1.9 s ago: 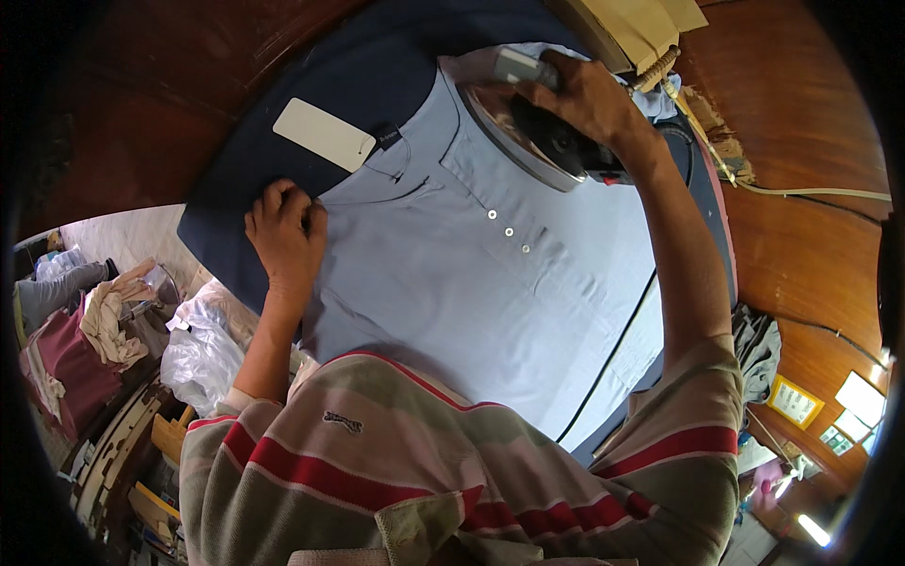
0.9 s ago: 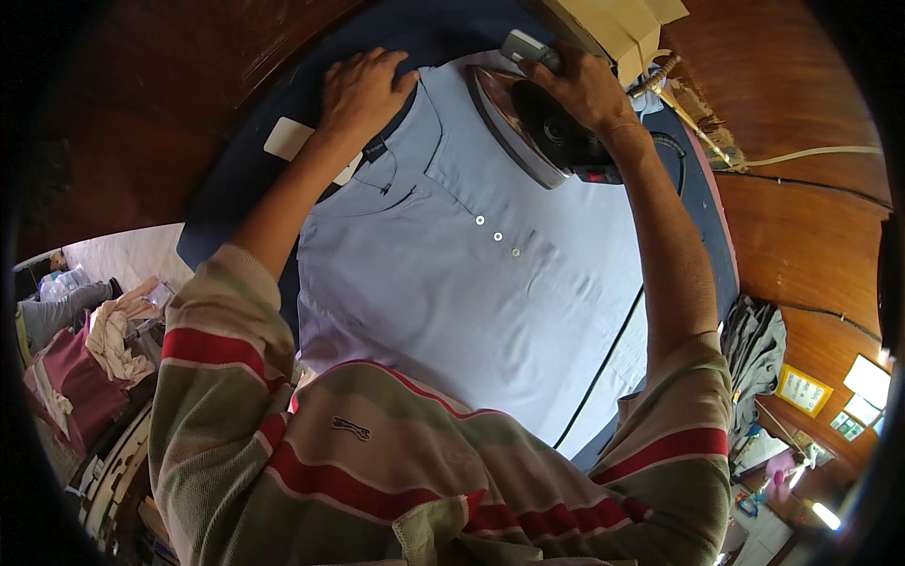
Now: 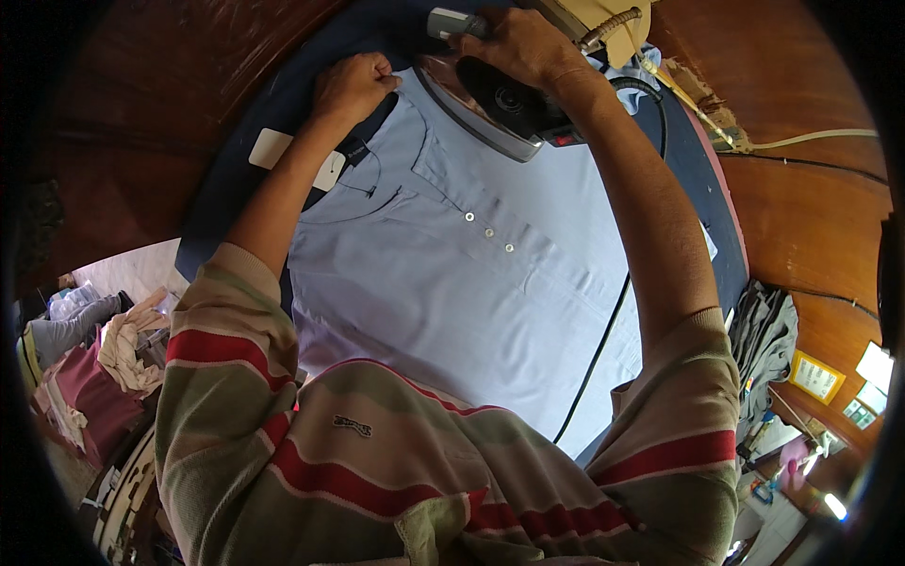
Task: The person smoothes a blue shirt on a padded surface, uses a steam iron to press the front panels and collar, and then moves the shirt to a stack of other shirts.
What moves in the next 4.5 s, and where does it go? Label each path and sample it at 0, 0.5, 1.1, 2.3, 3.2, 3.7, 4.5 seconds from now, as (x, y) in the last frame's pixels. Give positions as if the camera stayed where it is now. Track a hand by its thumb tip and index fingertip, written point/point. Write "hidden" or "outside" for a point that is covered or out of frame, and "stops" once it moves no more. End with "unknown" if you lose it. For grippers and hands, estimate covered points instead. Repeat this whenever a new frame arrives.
steam iron: (492, 96) (531, 185) (517, 163) (506, 175) (498, 147) (496, 137) (512, 186)
right hand: (467, 41)/(489, 35) (514, 165)/(529, 138) (499, 137)/(506, 109) (502, 175)/(503, 141) (472, 128)/(488, 92) (470, 120)/(489, 84) (511, 196)/(502, 157)

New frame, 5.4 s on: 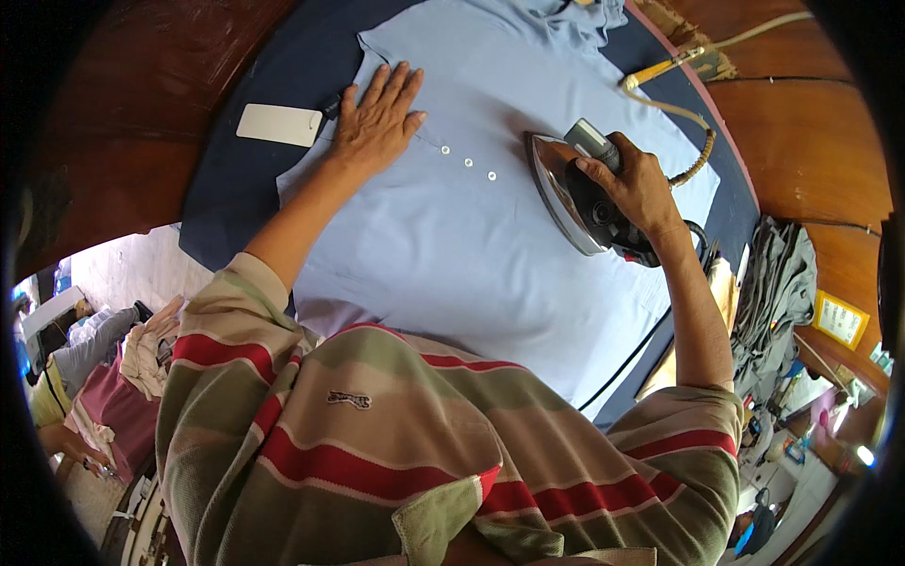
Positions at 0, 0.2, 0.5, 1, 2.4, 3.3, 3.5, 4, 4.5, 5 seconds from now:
steam iron: (587, 195) (567, 148) (487, 109) (503, 88) (452, 93) (474, 35) (482, 62) (544, 164) (481, 125) (467, 113)
left hand: (416, 111)/(416, 70) (391, 89)/(381, 45) (358, 126)/(345, 87) (382, 123)/(380, 100) (368, 30)/(365, 28) (371, 41)/(363, 29) (366, 39)/(361, 26) (423, 99)/(430, 64) (367, 49)/(373, 13) (258, 107)/(268, 77)
right hand: (578, 160)/(601, 157) (552, 119)/(579, 106) (454, 83)/(482, 66) (474, 50)/(494, 38) (425, 83)/(444, 54) outside (450, 23)/(472, 12) (537, 144)/(553, 121) (475, 111)/(471, 74) (456, 101)/(441, 70)

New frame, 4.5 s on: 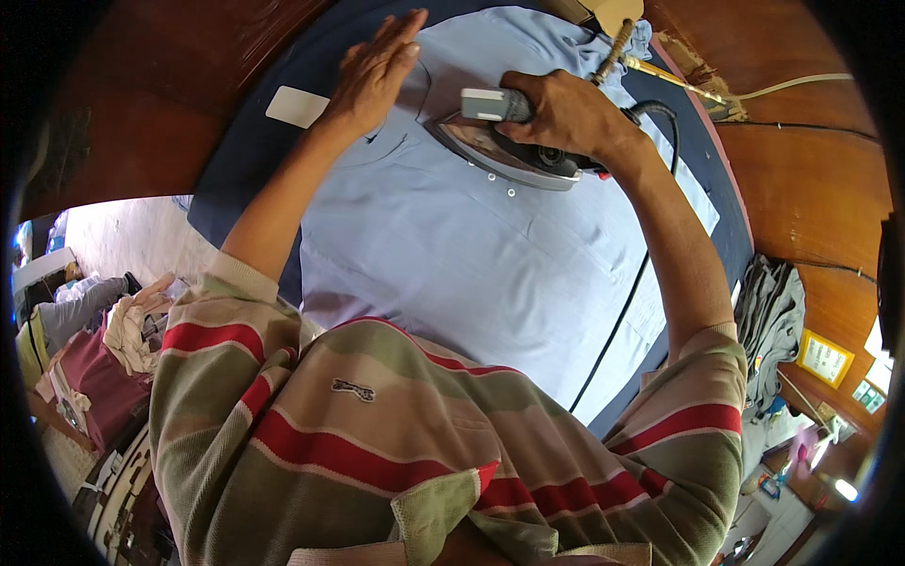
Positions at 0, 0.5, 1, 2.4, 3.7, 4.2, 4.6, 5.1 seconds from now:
steam iron: (509, 141) (496, 128) (500, 120) (556, 171) (536, 164) (574, 238) (544, 260) (618, 306)
left hand: (410, 51)/(419, 17) (294, 90)/(305, 62) (271, 117)/(283, 88) unknown
right hand: (506, 127)/(506, 92) (488, 115)/(477, 83) (498, 104)/(486, 73) (566, 168)/(562, 138) (534, 147)/(537, 121) (567, 231)/(586, 204) (539, 244)/(566, 236) (630, 292)/(640, 286)

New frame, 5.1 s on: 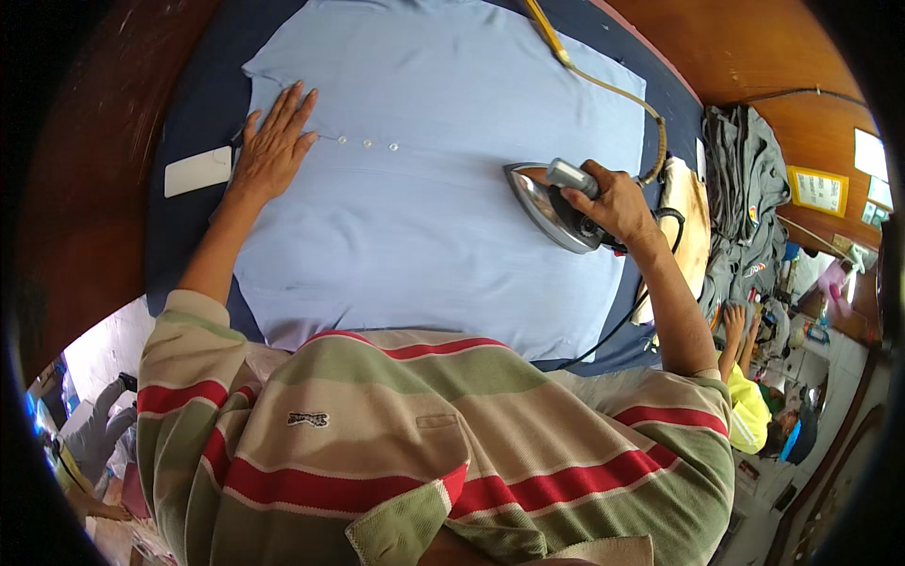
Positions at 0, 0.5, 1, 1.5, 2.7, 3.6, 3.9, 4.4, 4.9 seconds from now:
steam iron: (563, 207) (565, 196) (563, 176) (614, 149) (641, 216) (624, 248) (616, 243) (635, 233) (546, 256)
right hand: (566, 186)/(579, 176) (571, 175)/(584, 165) (560, 154)/(571, 140) (622, 112)/(631, 107) (655, 182)/(656, 176) (646, 218)/(652, 209) (632, 218)/(640, 208) (656, 205)/(661, 203) (542, 228)/(556, 200)

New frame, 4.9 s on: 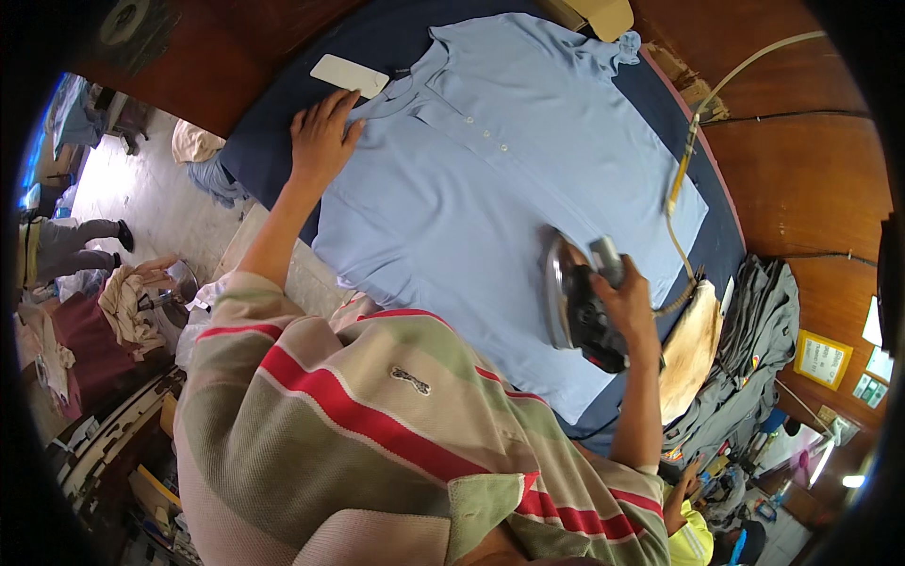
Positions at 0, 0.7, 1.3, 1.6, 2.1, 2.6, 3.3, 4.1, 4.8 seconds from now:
steam iron: (585, 303) (462, 173) (473, 208) (572, 310) (687, 366) stops
left hand: (359, 121)/(355, 93) (359, 126)/(350, 117) (354, 126)/(347, 120) (351, 119)/(346, 106) (340, 207)/(317, 176) (341, 220)/(316, 198) (336, 207)/(309, 190) (332, 117)/(322, 113) (421, 103)/(420, 90)
right hand: (595, 275)/(611, 262) (461, 135)/(488, 127) (467, 186)/(494, 173) (588, 295)/(605, 282) (707, 359)/(721, 353) (650, 290)/(651, 296) (654, 290)/(661, 291) (632, 279)/(656, 266) (705, 362)/(726, 364)

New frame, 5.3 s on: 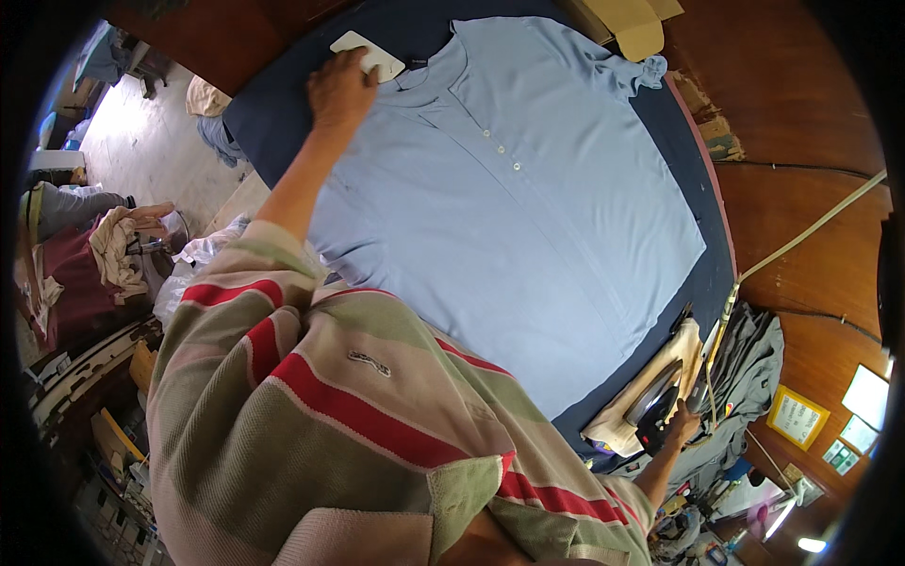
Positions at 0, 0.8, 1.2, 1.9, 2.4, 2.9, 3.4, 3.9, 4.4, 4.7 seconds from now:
steam iron: (662, 405) (605, 167) (520, 77) (496, 80) (508, 64) (464, 91) (460, 84) (480, 88) (500, 213) (474, 212)
left hand: (376, 68)/(365, 50) (434, 116)/(435, 102) (502, 191)/(508, 176) (539, 208)/(543, 198) (539, 218)/(547, 208) (533, 245)/(534, 236) (535, 239)/(534, 233) (524, 252)/(533, 244) (438, 108)/(438, 96) (449, 107)/(450, 100)
right hand: (679, 400)/(683, 407) (642, 173)/(658, 157) (525, 61)/(552, 54) (510, 94)/(519, 67) (537, 71)/(549, 56) (479, 102)/(484, 70) (473, 95)/(477, 61) (502, 95)/(510, 66) (523, 212)/(543, 194) (481, 199)/(512, 193)

